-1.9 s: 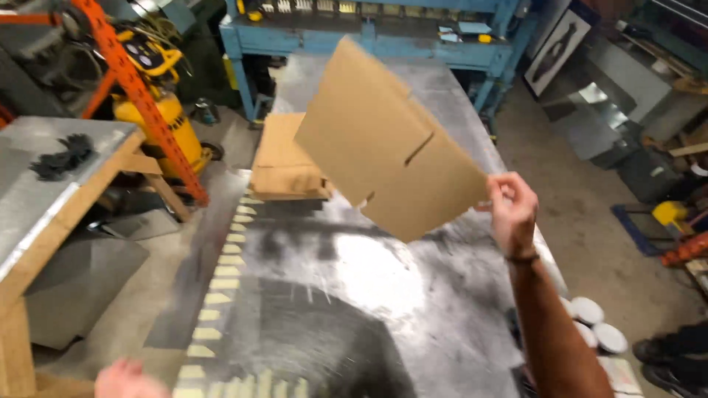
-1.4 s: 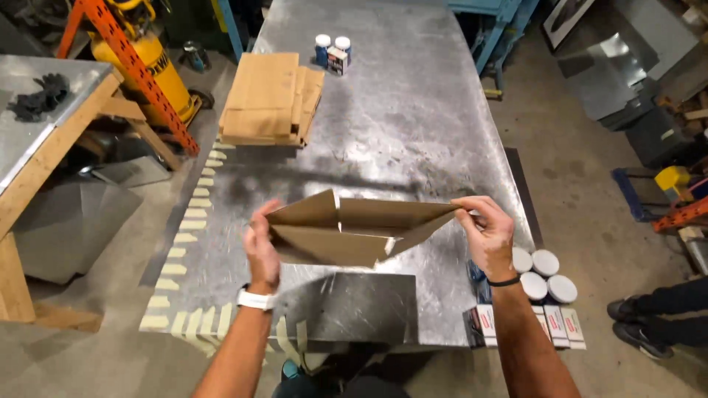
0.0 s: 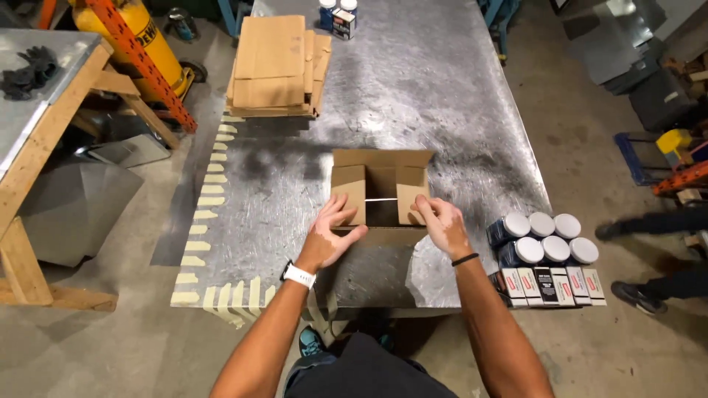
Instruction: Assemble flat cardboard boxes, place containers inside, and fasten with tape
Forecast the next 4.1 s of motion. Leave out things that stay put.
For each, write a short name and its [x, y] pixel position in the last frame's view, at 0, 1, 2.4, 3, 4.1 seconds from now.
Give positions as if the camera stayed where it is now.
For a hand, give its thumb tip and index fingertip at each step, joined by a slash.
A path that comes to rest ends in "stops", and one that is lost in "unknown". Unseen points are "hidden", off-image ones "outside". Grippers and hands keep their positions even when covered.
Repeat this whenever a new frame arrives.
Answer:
masking tape strip: hidden [331, 307] [327, 304] [328, 301] [400, 194]
left hand: [367, 228]/[356, 205] [358, 206]/[325, 182] [362, 218]/[344, 181] [360, 218]/[343, 181] [370, 204]/[376, 185]
right hand: [414, 197]/[411, 206] [394, 198]/[398, 172] [327, 323]/[328, 320] [328, 318]/[324, 319] [412, 201]/[415, 197]

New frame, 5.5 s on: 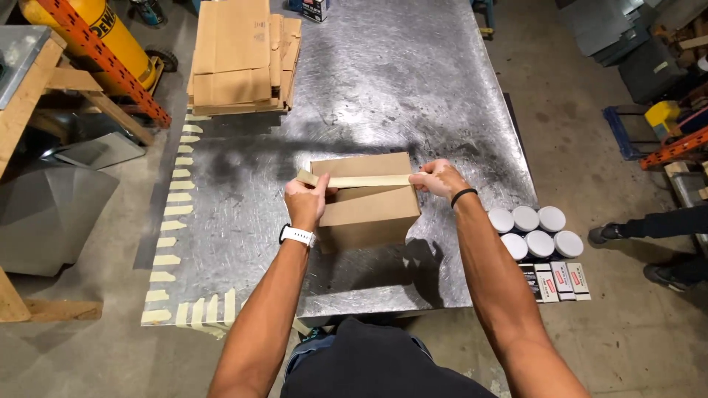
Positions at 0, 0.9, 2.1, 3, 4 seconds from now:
small cardboard box: [364, 200] [367, 198] [365, 198] [360, 202] [350, 208]
left hand: [333, 177]/[324, 182] [324, 179]/[317, 182] [320, 182]/[312, 191] [334, 182]/[310, 198] [338, 192]/[306, 211]
right hand: [409, 179]/[416, 185] [410, 180]/[418, 185] [414, 179]/[419, 184] [391, 176]/[401, 186] [352, 213]/[376, 183]

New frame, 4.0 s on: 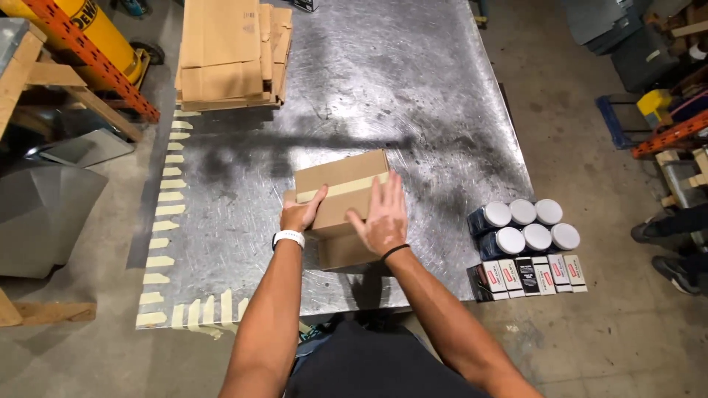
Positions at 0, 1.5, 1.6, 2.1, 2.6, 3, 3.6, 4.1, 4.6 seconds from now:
small cardboard box: [345, 206] [377, 207] [377, 203] [372, 209] [371, 208] [350, 211] [362, 212] [364, 222] [365, 216]
blue jar with white lid: [490, 217] [490, 217] [490, 217] [496, 215] [505, 163] [370, 215] [370, 226] [370, 226] hidden
left hand: [333, 190]/[300, 209] [337, 203]/[319, 182] [334, 197]/[319, 186] [325, 209]/[327, 209] [323, 211]/[323, 211] [306, 218]/[302, 211] [327, 202]/[308, 200] [349, 214]/[341, 219] [334, 218]/[323, 201]
right hand: [348, 210]/[372, 180] [419, 203]/[427, 205] [428, 201]/[436, 205] [478, 225]/[497, 195] [475, 176]/[505, 146] [369, 228]/[373, 200] [384, 241]/[402, 226] [381, 284]/[388, 268] [382, 226]/[410, 182]

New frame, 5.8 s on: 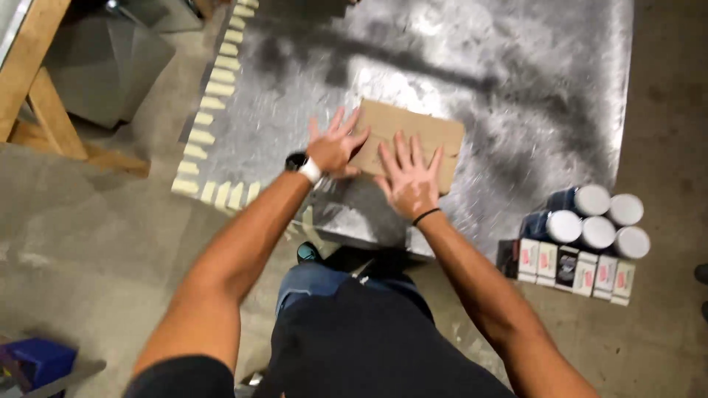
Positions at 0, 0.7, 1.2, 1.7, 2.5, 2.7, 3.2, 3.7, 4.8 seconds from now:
masking tape strip: hidden [320, 223] [324, 255] [389, 154] [392, 139] [392, 138] [399, 141] stops
left hand: [358, 171]/[368, 131] [360, 169]/[370, 125] [369, 165]/[373, 126] [370, 149]/[371, 125] [363, 132]/[360, 125] [366, 123]/[358, 124] [366, 129]/[359, 129] [366, 131]/[360, 130] [366, 126]/[341, 119]
right hand: [374, 179]/[379, 144] [313, 251]/[335, 242] [333, 268]/[334, 274] [408, 174]/[413, 175] [417, 141]/[417, 145] [417, 144]/[418, 147] [430, 150]/[435, 146] [433, 151]/[453, 152] [451, 153]/[446, 164]

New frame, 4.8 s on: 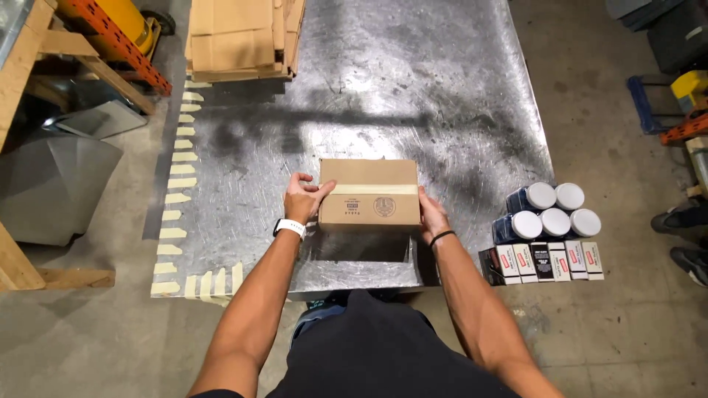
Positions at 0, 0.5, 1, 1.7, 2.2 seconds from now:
left hand: [337, 183]/[312, 182] [334, 182]/[304, 178] [335, 183]/[326, 182] [353, 185]/[312, 177] [350, 186]/[317, 176]
right hand: [418, 186]/[416, 196] [336, 231]/[347, 188] [385, 212]/[406, 186] [377, 187]/[418, 171] [380, 190]/[417, 185]

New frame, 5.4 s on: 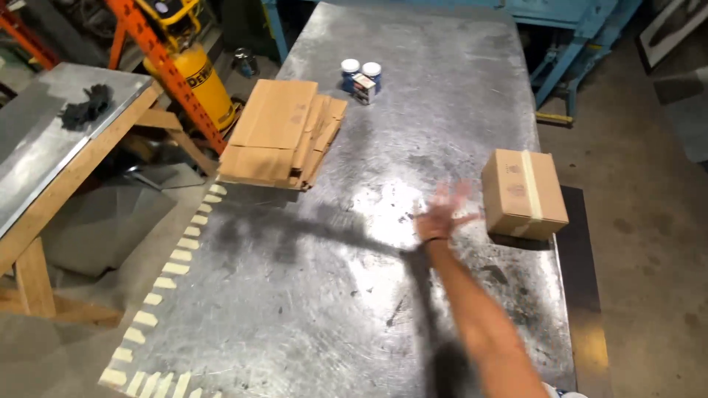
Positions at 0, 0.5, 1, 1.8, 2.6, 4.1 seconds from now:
long cardboard box: [268, 130] [286, 133] [262, 119] [329, 340] [310, 339] [337, 335]
right hand: [469, 213]/[467, 188] [301, 174]/[312, 180] [311, 152]/[327, 151] [437, 355]/[451, 333] [394, 339]/[412, 308] [301, 346]/[318, 313]

